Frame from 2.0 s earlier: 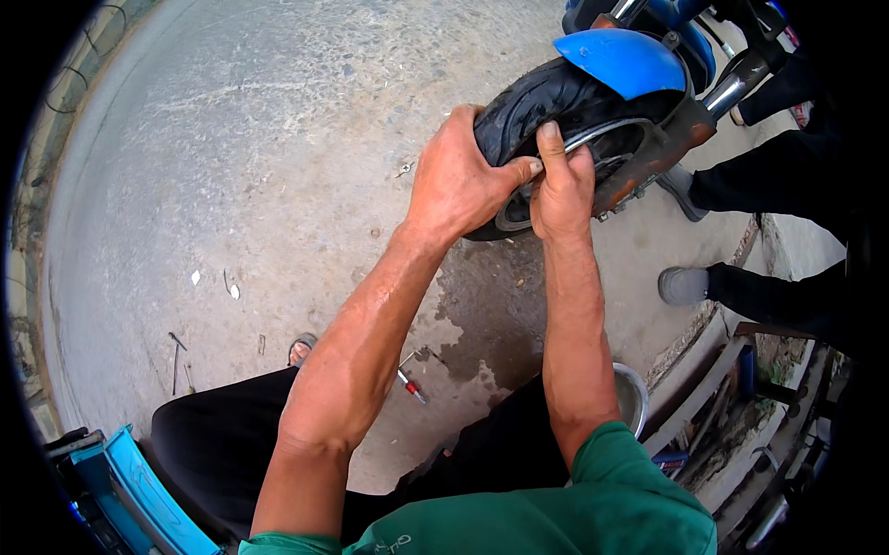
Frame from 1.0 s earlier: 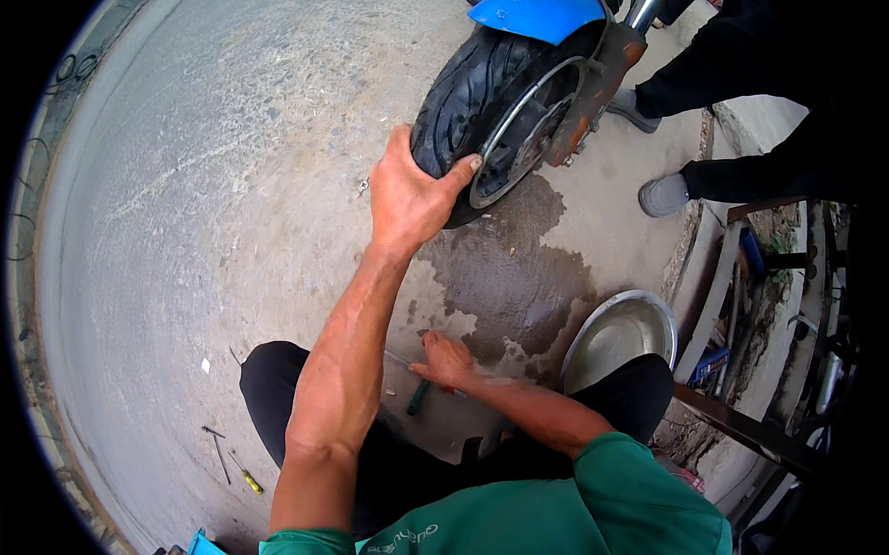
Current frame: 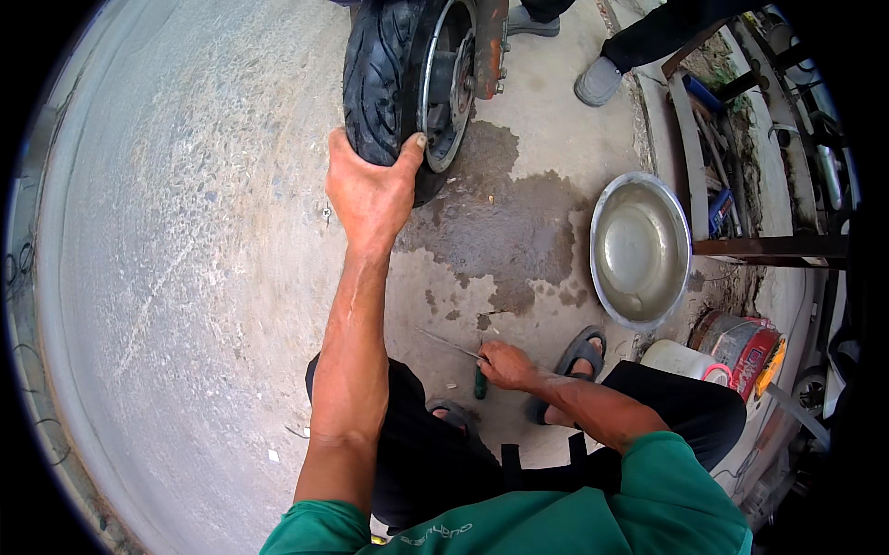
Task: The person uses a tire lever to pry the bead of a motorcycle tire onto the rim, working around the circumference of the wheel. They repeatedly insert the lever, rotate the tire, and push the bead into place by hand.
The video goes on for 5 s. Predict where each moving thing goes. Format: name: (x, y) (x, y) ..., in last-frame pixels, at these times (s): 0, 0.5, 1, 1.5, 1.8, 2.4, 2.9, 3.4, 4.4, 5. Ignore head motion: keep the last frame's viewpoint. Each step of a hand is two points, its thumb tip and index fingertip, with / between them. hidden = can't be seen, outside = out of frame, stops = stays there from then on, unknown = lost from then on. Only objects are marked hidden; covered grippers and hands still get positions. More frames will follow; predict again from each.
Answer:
metal tire lever with red grip: (458, 348) (437, 237) (410, 249) (463, 206) (435, 225) (459, 216) (446, 230) (446, 229) (457, 250) (441, 238)
left hand: (418, 139)/(366, 140) (404, 142)/(359, 135) (409, 148)/(360, 142) (412, 153)/(362, 141) (410, 156)/(361, 144) (424, 172)/(371, 158) (424, 117)/(349, 83) (412, 143)/(349, 111) (411, 150)/(346, 113) (418, 121)/(350, 89)
right hand: (481, 362)/(486, 353) (440, 261)/(419, 284) (403, 228)/(379, 268) (466, 202)/(492, 269) (440, 214)/(429, 284) (459, 204)/(464, 275) (448, 234)/(449, 295) (450, 227)/(443, 289) (469, 250)/(435, 283) (480, 327)/(460, 323)

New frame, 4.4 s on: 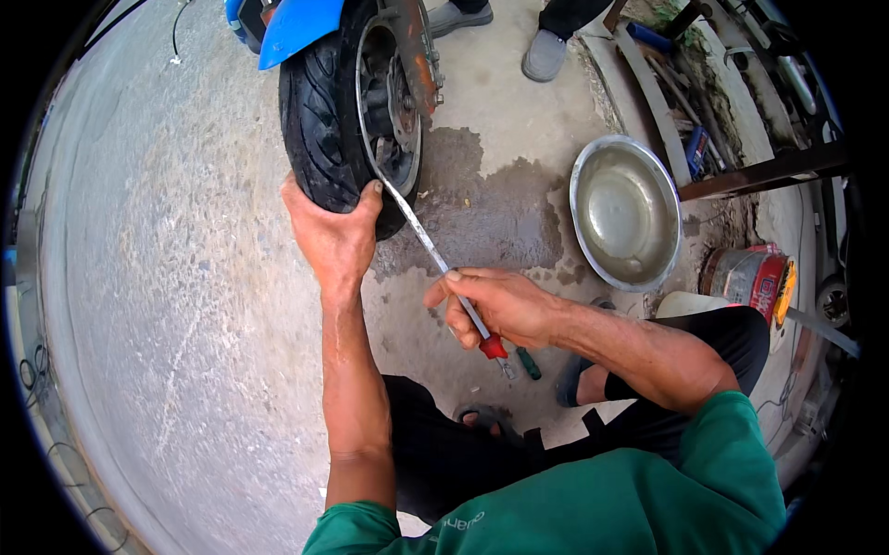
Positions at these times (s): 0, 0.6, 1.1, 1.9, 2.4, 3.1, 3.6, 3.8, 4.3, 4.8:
motorcycle front wheel with black tire: (353, 118) (358, 125) (367, 130) (363, 145) (358, 120) (372, 124) (365, 120) (362, 122) (356, 124) (372, 116)
metal tire lever with red grip: (442, 266) (425, 259) (425, 259) (346, 285) (389, 293) (472, 304) (494, 260) (495, 260) (478, 228) (489, 271)
left hand: (372, 186)/(304, 167) (369, 159)/(299, 146) (368, 137)/(298, 129) (368, 86)/(309, 86) (343, 78)/(307, 60) (342, 97)/(327, 64) (333, 101)/(313, 71) (321, 99)/(300, 68) (312, 83)/(314, 72) (363, 147)/(305, 110)
right hand: (450, 267)/(429, 304) (481, 334)/(463, 333) (417, 311)/(420, 300) (349, 331)/(349, 313) (381, 312)/(381, 304) (440, 350)/(445, 307) (499, 297)/(483, 265) (478, 311)/(462, 275) (502, 276)/(483, 250) (438, 351)/(439, 298)

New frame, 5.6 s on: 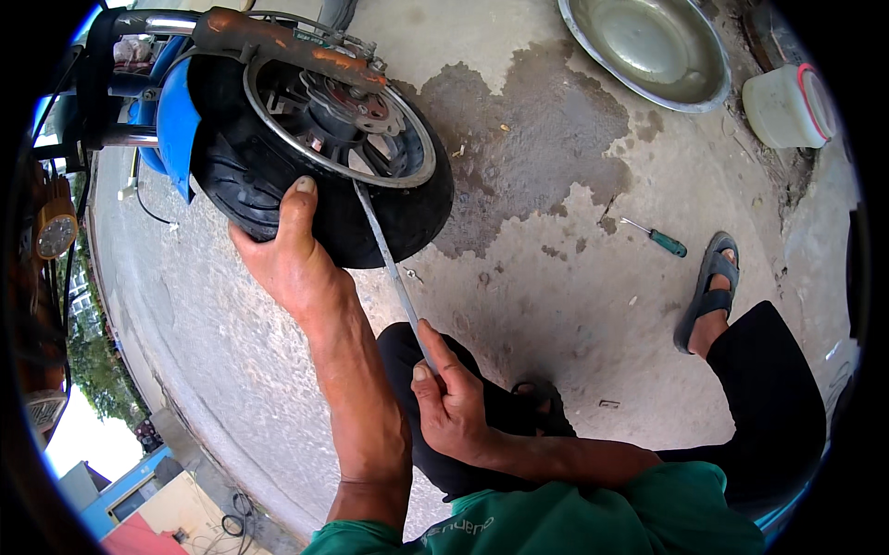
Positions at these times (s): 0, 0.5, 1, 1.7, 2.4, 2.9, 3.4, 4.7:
metal tire lever with red grip: (399, 284) (422, 289) (484, 264) (508, 197) (496, 176) (508, 215) (512, 216) (507, 228)
left hand: (307, 184)/(257, 177) (352, 188)/(281, 201) (364, 190)/(289, 204) (356, 191)/(280, 201) (331, 193)/(261, 197) (325, 185)/(259, 189) (312, 172)/(248, 174) (381, 180)/(285, 202)
right hand: (421, 369)/(423, 325) (446, 367)/(446, 319) (522, 326)/(510, 281) (583, 217)/(546, 195) (581, 175)/(546, 163) (576, 248)/(543, 220) (576, 250)/(545, 221) (565, 284)/(543, 236)

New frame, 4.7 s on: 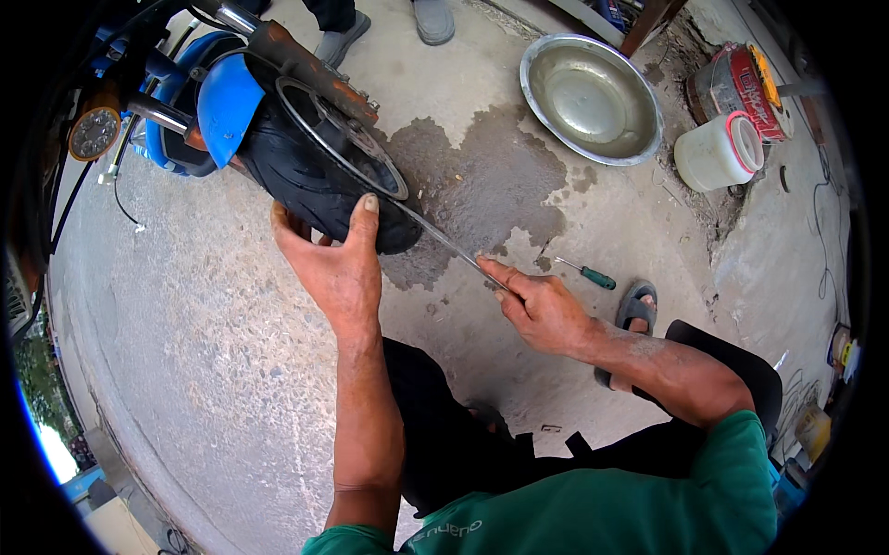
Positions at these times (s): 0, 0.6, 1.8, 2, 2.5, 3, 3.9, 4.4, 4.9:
metal tire lever with red grip: (458, 251) (449, 248) (461, 221) (444, 245) (460, 200) (452, 247) (515, 338) (526, 297) (526, 297)
left hand: (369, 197)/(280, 206) (346, 186)/(280, 201) (332, 194)/(278, 199) (331, 181)/(286, 184) (323, 177)/(284, 179) (323, 174)/(274, 180) (328, 175)/(275, 187) (344, 193)/(283, 209) (386, 189)/(313, 205)
right hand: (504, 297)/(487, 259) (506, 293)/(478, 254) (516, 236)/(475, 212) (501, 274)/(468, 241) (523, 208)/(475, 188) (505, 283)/(474, 246) (546, 334)/(521, 325) (393, 202)/(382, 199) (333, 148)/(322, 169)

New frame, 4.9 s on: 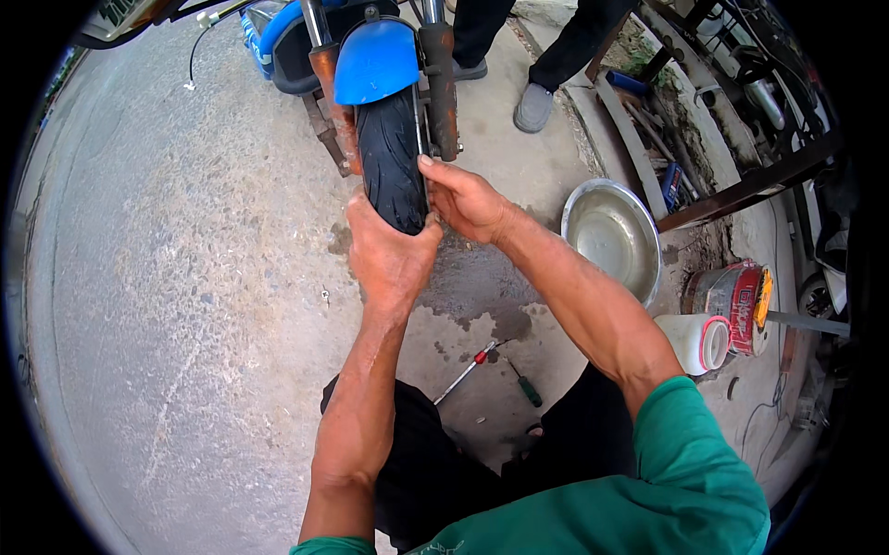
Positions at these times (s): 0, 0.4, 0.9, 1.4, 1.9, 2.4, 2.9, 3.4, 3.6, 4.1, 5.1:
motorcycle front wheel with black tire: (396, 160) (396, 159) (383, 160) (385, 166) (375, 168) (382, 176) (389, 150) (382, 165) (388, 170) (391, 154) (382, 161)
left hand: (428, 217)/(364, 187) (428, 221)/(361, 190) (408, 200)/(331, 198) (398, 207)/(353, 221) (376, 216)/(352, 229) (405, 248)/(350, 244) (399, 156)/(343, 173) (383, 197)/(344, 210) (412, 231)/(355, 241) (408, 195)/(350, 210) (383, 201)/(338, 211)
right hand: (416, 157)/(389, 165) (419, 162)/(387, 173) (389, 182)/(365, 197) (386, 200)/(371, 203) (367, 213)/(368, 200) (385, 201)/(368, 180) (387, 191)/(368, 173) (387, 218)/(364, 189) (425, 183)/(384, 157) (401, 166)/(367, 177) (409, 203)/(392, 189)

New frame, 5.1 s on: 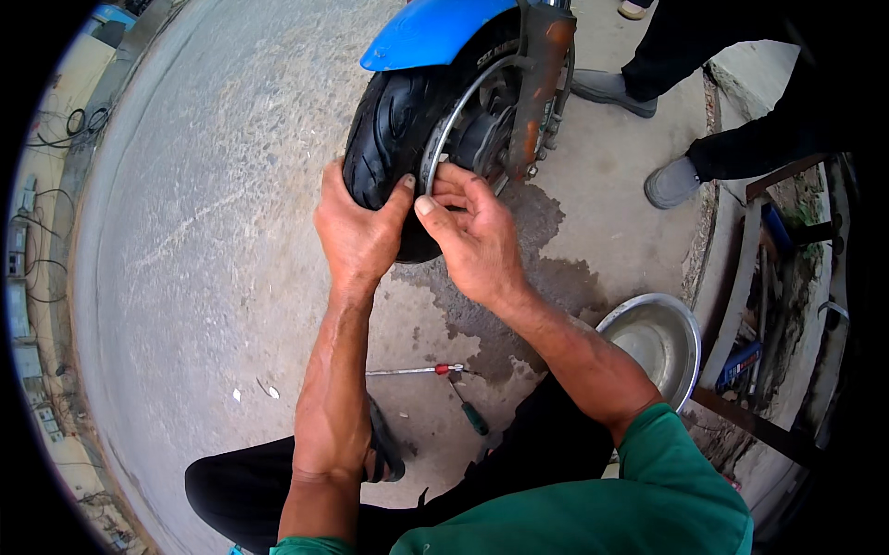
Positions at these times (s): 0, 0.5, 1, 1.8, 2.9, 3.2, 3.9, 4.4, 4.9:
motorcycle front wheel with black tire: (433, 139) (435, 148) (434, 149) (430, 141) (446, 153) (454, 155) (515, 172) (521, 179) (542, 189)
left hand: (408, 180)/(365, 164) (424, 240)/(367, 204) (404, 195)/(363, 180) (408, 198)/(376, 185) (324, 196)/(318, 174) (303, 210)/(295, 192) stops
right hand: (421, 199)/(431, 173) (423, 240)/(447, 192) (416, 219)/(429, 187) (424, 218)/(436, 183) (430, 167)/(519, 148) (432, 161)/(514, 143) (397, 291)/(450, 267) (400, 284)/(440, 273) (415, 296)/(448, 290)

